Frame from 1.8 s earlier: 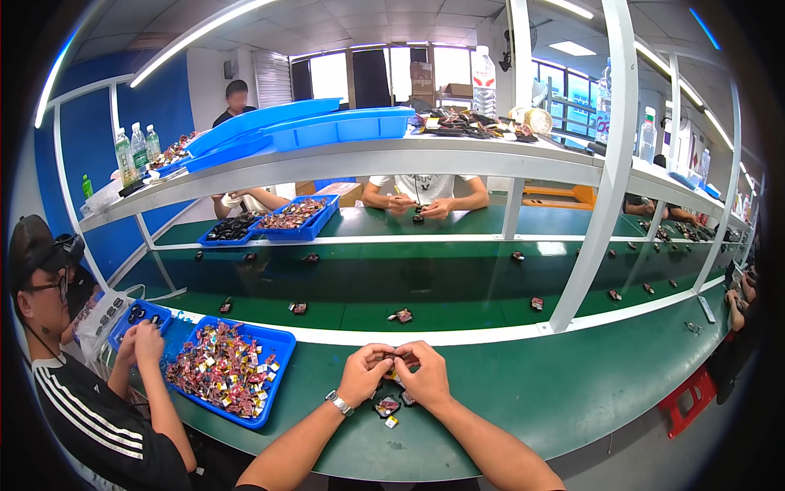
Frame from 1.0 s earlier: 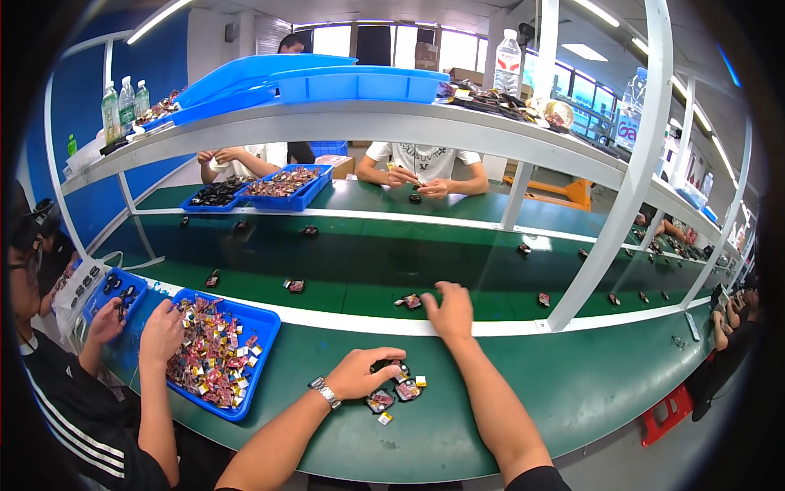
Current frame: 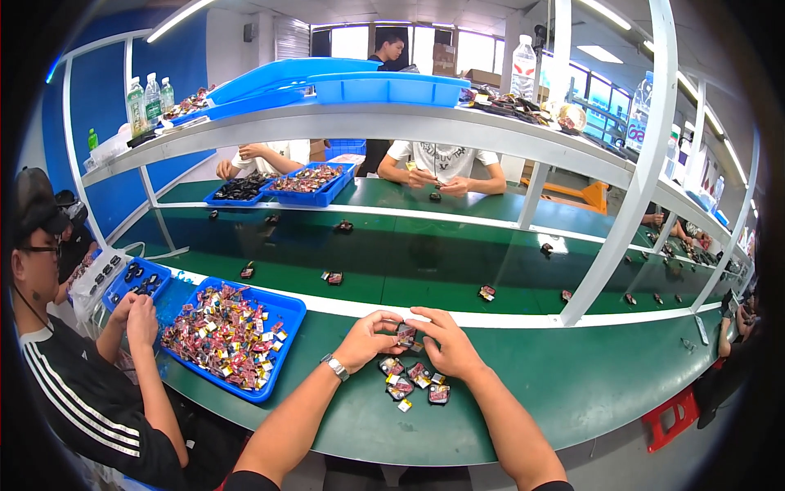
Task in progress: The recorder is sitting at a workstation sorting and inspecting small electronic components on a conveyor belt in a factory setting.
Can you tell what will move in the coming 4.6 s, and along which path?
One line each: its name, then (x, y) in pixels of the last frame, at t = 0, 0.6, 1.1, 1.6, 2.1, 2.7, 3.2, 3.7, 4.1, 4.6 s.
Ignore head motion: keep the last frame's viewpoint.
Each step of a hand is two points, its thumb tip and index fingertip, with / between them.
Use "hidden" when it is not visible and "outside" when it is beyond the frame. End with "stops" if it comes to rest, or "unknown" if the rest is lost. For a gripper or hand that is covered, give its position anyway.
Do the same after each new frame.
right hand: (422, 343)/(409, 322) (412, 346)/(411, 341) (411, 350)/(411, 346) (407, 346)/(407, 339) (403, 348)/(400, 339) (407, 344)/(401, 336) (409, 340)/(410, 329) stops

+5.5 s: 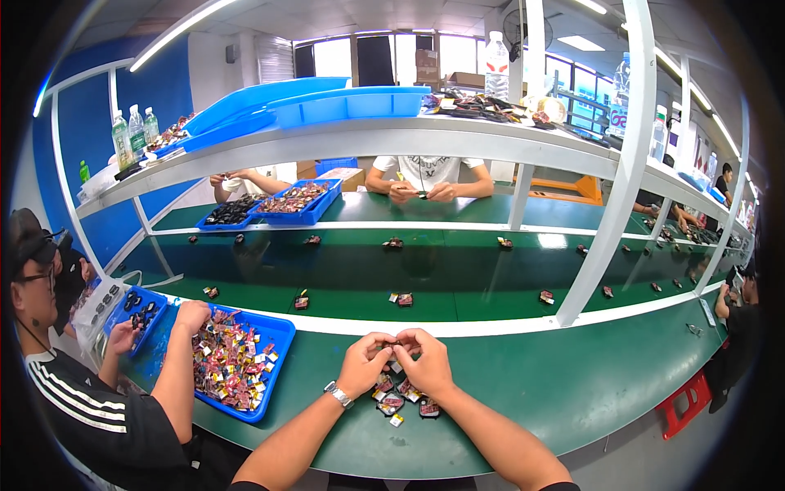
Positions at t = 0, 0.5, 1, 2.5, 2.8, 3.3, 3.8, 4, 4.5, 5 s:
small black module with red circuit board and battery: (395, 352) (466, 297) (493, 297) stops
small black module with red circuit board and battery: (404, 300) (404, 300) (401, 300) (396, 350) stops
left hand: (390, 350)/(393, 341) (411, 373)/(420, 360) (398, 351)/(406, 347) (396, 360)/(402, 344) (395, 361)/(403, 348) (391, 355)/(399, 344) stops
right hand: (397, 347)/(400, 337) (475, 291)/(479, 284) (423, 302)/(437, 285) (406, 360)/(405, 354) (407, 367)/(406, 363) (401, 363)/(400, 356) (399, 361)/(394, 353) (402, 361)/(397, 351) (403, 356)/(400, 346) (404, 355)/(403, 347)

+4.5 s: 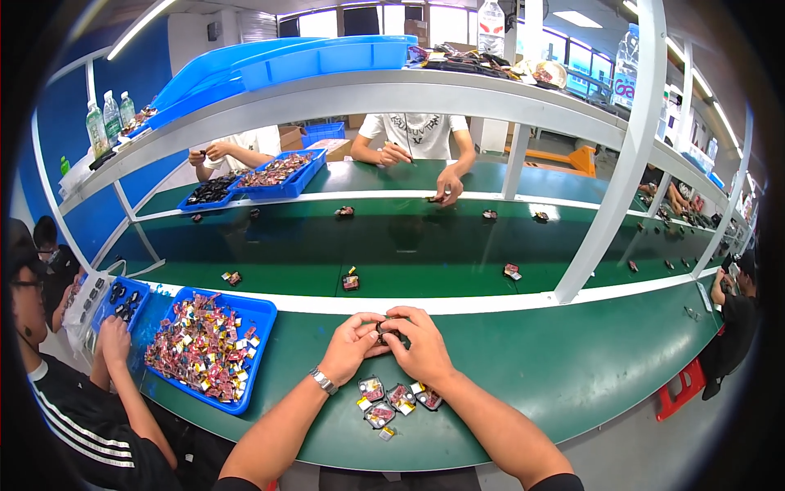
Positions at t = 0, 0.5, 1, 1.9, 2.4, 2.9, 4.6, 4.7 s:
small black module with red circuit board and battery: (385, 331) (380, 333) (377, 337) (441, 278) (530, 277) stops
small black module with red circuit board and battery: (351, 281) (351, 281) (351, 281) (351, 281) (378, 284) (377, 367) (370, 352) (373, 350)
left hand: (376, 332)/(382, 319) (379, 332)/(385, 320) (379, 330)/(384, 322) (365, 317)/(367, 311) (354, 310)/(357, 306) (370, 324)/(385, 333) (388, 337)/(394, 321) (386, 337)/(392, 322)
right hand: (389, 337)/(386, 326) (390, 336)/(389, 327) (387, 334)/(388, 325) (455, 270)/(456, 267) (388, 286)/(403, 269) (395, 346)/(386, 311) (400, 343)/(396, 336) (398, 344)/(394, 337)

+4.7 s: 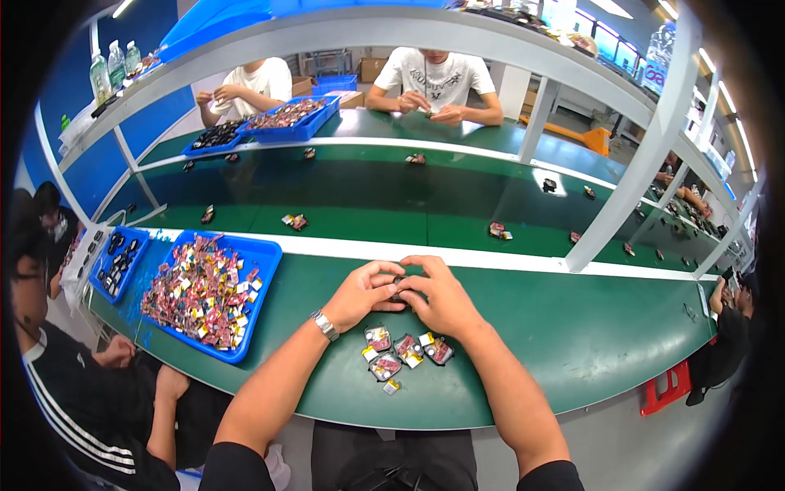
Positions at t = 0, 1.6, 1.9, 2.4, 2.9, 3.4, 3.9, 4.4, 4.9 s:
small black module with red circuit board and battery: (400, 287) (406, 280) (403, 279) (401, 275) (397, 280) (397, 280) (394, 286) (450, 233) (481, 234)
small black module with red circuit board and battery: (296, 222) (296, 222) (296, 222) (296, 222) (296, 222) (296, 222) (296, 222) (296, 222) (372, 224)
left hand: (394, 287)/(402, 271) (387, 281)/(390, 270) (386, 281)/(388, 270) (382, 277)/(383, 265) (388, 278)/(392, 264) (391, 276)/(394, 266) (389, 278)/(392, 270) (349, 248)/(354, 246) (359, 249)/(362, 249)
right hand: (407, 294)/(403, 287) (395, 289)/(393, 281) (393, 291)/(390, 280) (394, 289)/(389, 276) (400, 283)/(401, 274) (399, 283)/(401, 273) (399, 284)/(400, 269) (451, 227)/(458, 222) (387, 235)/(400, 211)

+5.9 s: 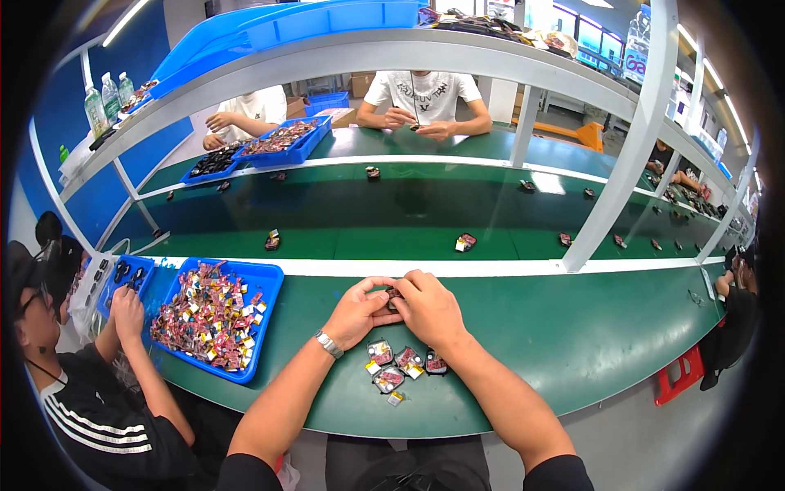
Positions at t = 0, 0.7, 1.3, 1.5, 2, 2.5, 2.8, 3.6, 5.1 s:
right hand: (396, 300)/(400, 288) (407, 308)/(404, 303) (402, 306)/(401, 301) (399, 311)/(398, 305) (395, 304)/(394, 297) (395, 305)/(391, 294) (395, 305)/(390, 295) (398, 304)/(392, 295) (396, 299)/(395, 290)

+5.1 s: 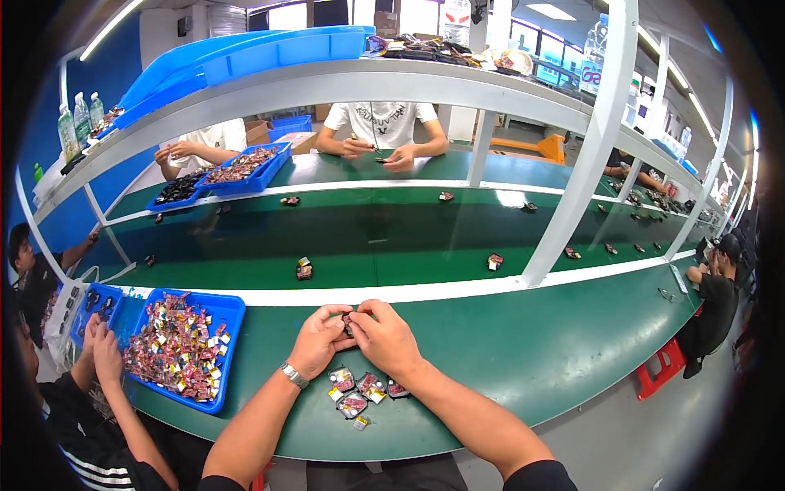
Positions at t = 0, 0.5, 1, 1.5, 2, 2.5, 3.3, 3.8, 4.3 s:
small black module with red circuit board and battery: (350, 324) (353, 328) (376, 309) (402, 282) (426, 257) stops
small black module with red circuit board and battery: (304, 269) (304, 269) (304, 269) (304, 269) (294, 292) (315, 336) (331, 334) (341, 331) (347, 330)
left hand: (343, 321)/(349, 309) (347, 321)/(350, 315) (314, 301)/(318, 292) (322, 302)/(320, 295) (317, 299)/(320, 297) (342, 317)/(354, 305) (349, 334)/(357, 311) (346, 326)/(353, 312) (341, 325)/(352, 311)
right hand: (356, 326)/(355, 317) (359, 321)/(358, 312) (383, 301)/(384, 293) (366, 261)/(372, 251) (355, 298)/(353, 267) (362, 331)/(353, 308) (360, 332)/(360, 328) (357, 333)/(354, 329) (354, 332)/(351, 324)

